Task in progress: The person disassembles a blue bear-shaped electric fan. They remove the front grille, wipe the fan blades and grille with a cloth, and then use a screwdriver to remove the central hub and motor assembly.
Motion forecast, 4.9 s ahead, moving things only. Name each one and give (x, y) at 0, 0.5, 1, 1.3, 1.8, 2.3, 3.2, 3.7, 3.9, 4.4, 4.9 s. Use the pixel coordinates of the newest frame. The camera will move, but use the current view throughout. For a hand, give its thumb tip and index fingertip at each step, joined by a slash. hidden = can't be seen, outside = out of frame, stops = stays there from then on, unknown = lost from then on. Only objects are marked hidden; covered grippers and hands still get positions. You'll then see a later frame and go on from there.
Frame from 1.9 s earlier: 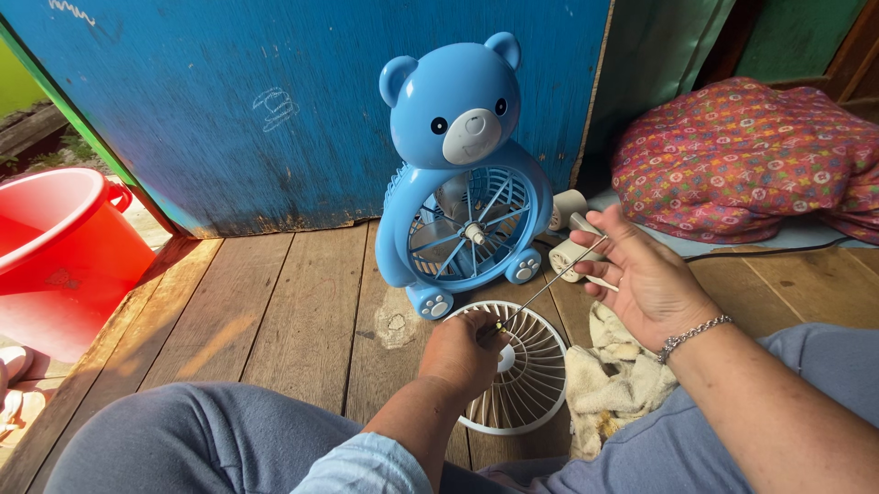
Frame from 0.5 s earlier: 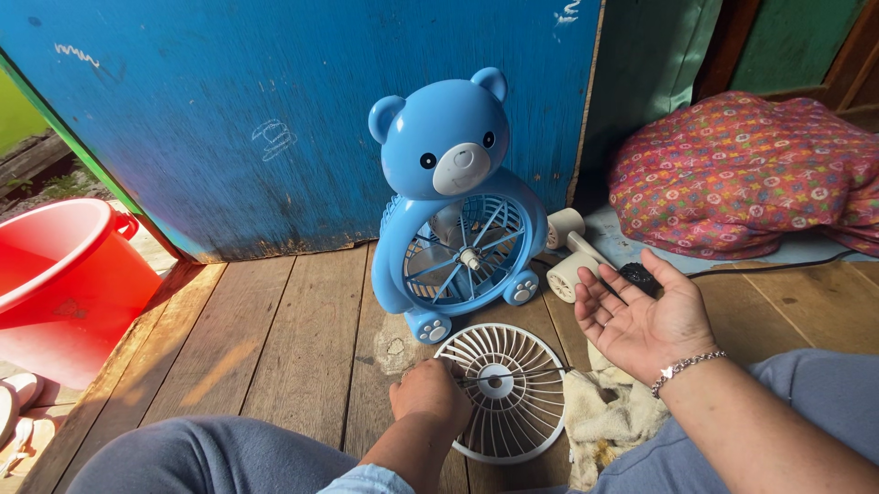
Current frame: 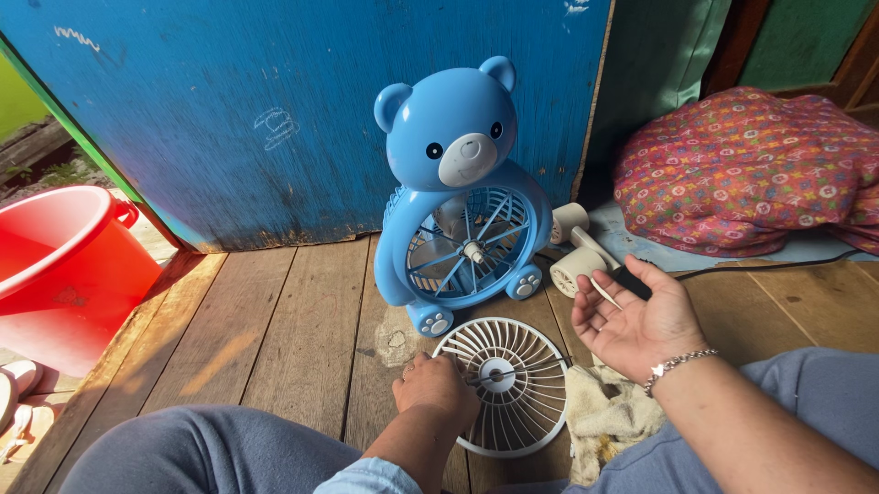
yellow-handled screwdriver: (486, 376) (487, 377) (495, 377) (493, 377) (494, 376) (495, 375) (466, 386) stops
dark gray-handled screwdriver: hidden hidden hidden hidden hidden hidden (516, 358) (495, 314) (494, 308) (515, 273) (503, 289)
left hand: (462, 395)/(455, 373) (469, 395)/(460, 373) (474, 396)/(466, 371) (485, 391)/(471, 372) (491, 388)/(476, 366) (499, 385)/(484, 366) (427, 283)/(385, 280) (430, 275)/(406, 283) (435, 279)/(412, 281) (422, 283)/(399, 269) (481, 304)/(466, 264)
right hand: (629, 258)/(598, 275) (609, 267)/(580, 284) (602, 269)/(573, 286) (583, 256)/(554, 274) (554, 368)/(583, 366) outside (517, 372)/(510, 357) (508, 329)/(503, 317) (509, 322)/(504, 310) (520, 281)/(521, 272) (500, 295)/(499, 289)

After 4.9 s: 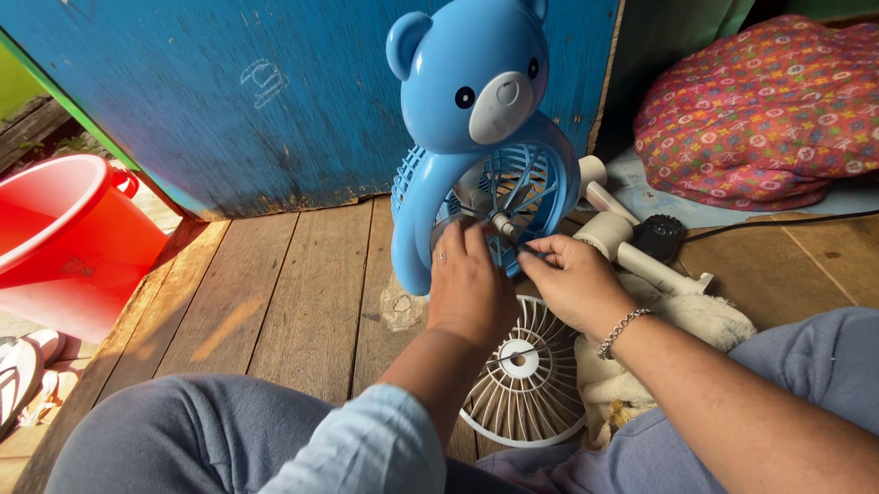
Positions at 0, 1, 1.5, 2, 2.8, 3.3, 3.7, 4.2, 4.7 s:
dark gray-handled screwdriver: (525, 248) (509, 250) stops
left hand: (502, 265)/(485, 221) (485, 243)/(482, 233) stops
right hand: (521, 255)/(520, 248) (516, 259)/(506, 274) (512, 259)/(504, 269) (511, 261)/(505, 272) (512, 261)/(512, 263) (511, 259)/(522, 256) (513, 265)/(517, 276) stops

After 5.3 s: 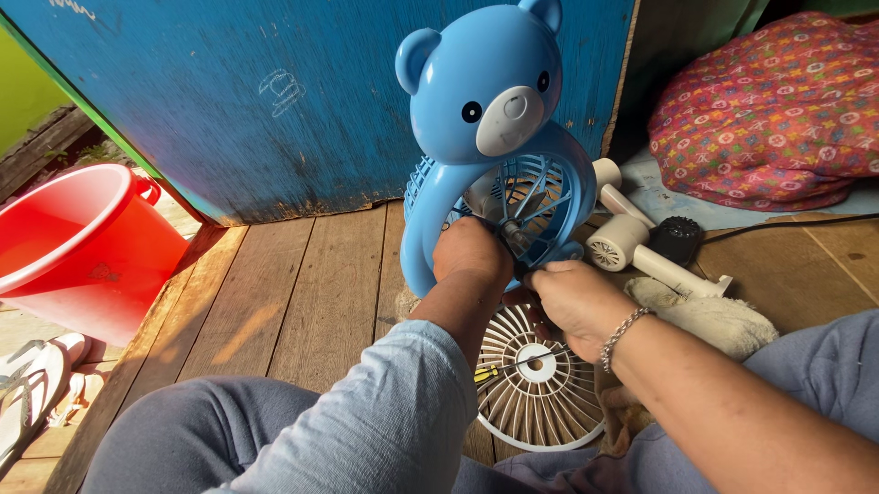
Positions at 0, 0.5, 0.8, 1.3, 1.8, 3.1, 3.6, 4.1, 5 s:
left hand: (494, 248)/(488, 241) (496, 249)/(489, 240) (496, 248)/(489, 240) (493, 248)/(490, 236) (511, 268)/(482, 223) (492, 226)/(502, 229) (490, 231)/(495, 234) (478, 221)/(495, 224) (486, 224)/(498, 226)
right hand: (524, 279)/(513, 287) (533, 269)/(518, 271) (526, 280)/(531, 258) (526, 280)/(534, 258) (525, 268)/(517, 261) (526, 272)/(532, 257) (527, 263)/(520, 257) (535, 259)/(524, 256) (520, 274)/(527, 257)

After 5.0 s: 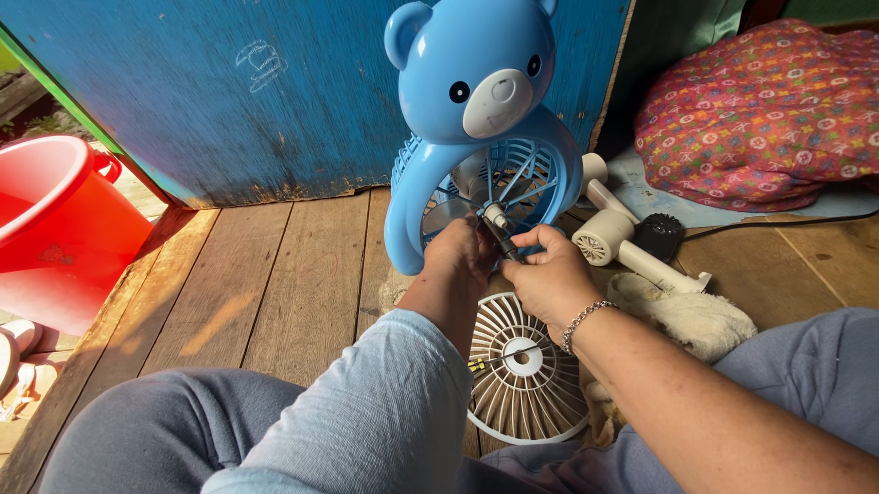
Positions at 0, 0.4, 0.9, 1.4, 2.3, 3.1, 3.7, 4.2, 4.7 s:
dark gray-handled screwdriver: (507, 246) (501, 241) (511, 249) (509, 251) (589, 298) (607, 283) (621, 272) (528, 239) (528, 235)
left hand: (469, 214)/(481, 217) (473, 213)/(483, 214) (475, 216)/(479, 219) (478, 214)/(477, 222) (515, 278)/(511, 280) (587, 288)/(581, 280) (538, 254)/(529, 250) (490, 196)/(499, 218) (486, 197)/(503, 220)
right hand: (503, 265)/(510, 248) (505, 260)/(504, 242) (514, 274)/(512, 238) (504, 272)/(514, 243) (595, 313)/(594, 294) (642, 321)/(636, 304) (627, 289)/(622, 274) (537, 250)/(531, 244) (535, 240)/(527, 238)

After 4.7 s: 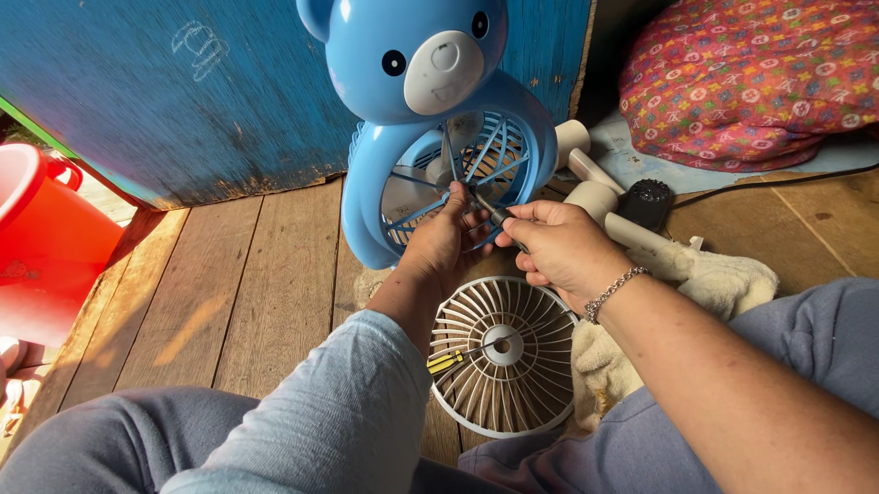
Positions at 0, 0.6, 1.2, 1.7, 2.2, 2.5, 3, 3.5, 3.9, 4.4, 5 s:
right hand: (508, 225)/(501, 223) (514, 219)/(506, 224) (521, 215)/(516, 222) (498, 228)/(499, 204) (505, 221)/(506, 230) (501, 218)/(501, 228) (499, 215)/(499, 222) (508, 210)/(505, 222) (497, 226)/(497, 215) stops

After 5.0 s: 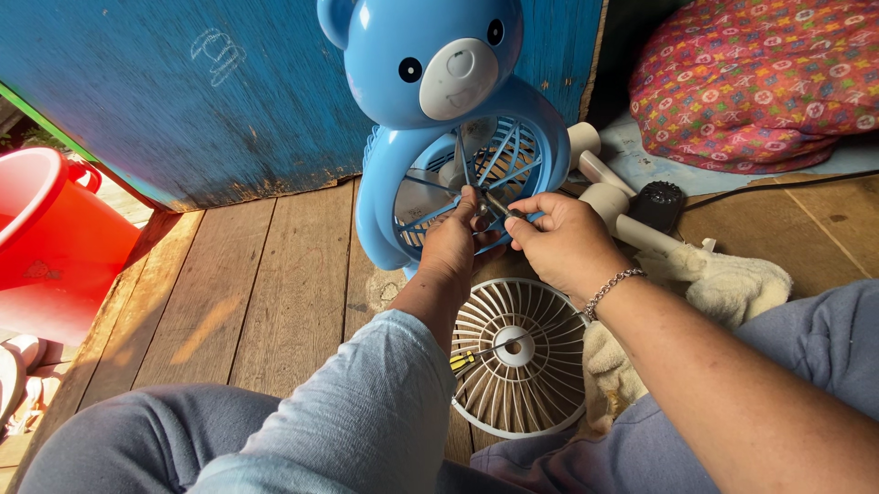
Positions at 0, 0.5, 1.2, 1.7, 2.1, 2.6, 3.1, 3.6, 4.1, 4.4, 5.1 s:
dark gray-handled screwdriver: (504, 211) (504, 212) (499, 211) (513, 211) (527, 237) (524, 230) (503, 209) (516, 221) (517, 222) (522, 249) (516, 224)
right hand: (506, 225)/(508, 212) (505, 224)/(507, 213) (503, 232)/(510, 212) (516, 223)/(523, 221) (520, 218)/(504, 238) (526, 216)/(518, 234) (520, 211)/(528, 238) (519, 221)/(530, 242) (518, 231)/(527, 245) (521, 224)/(511, 247) (517, 241)/(518, 236)

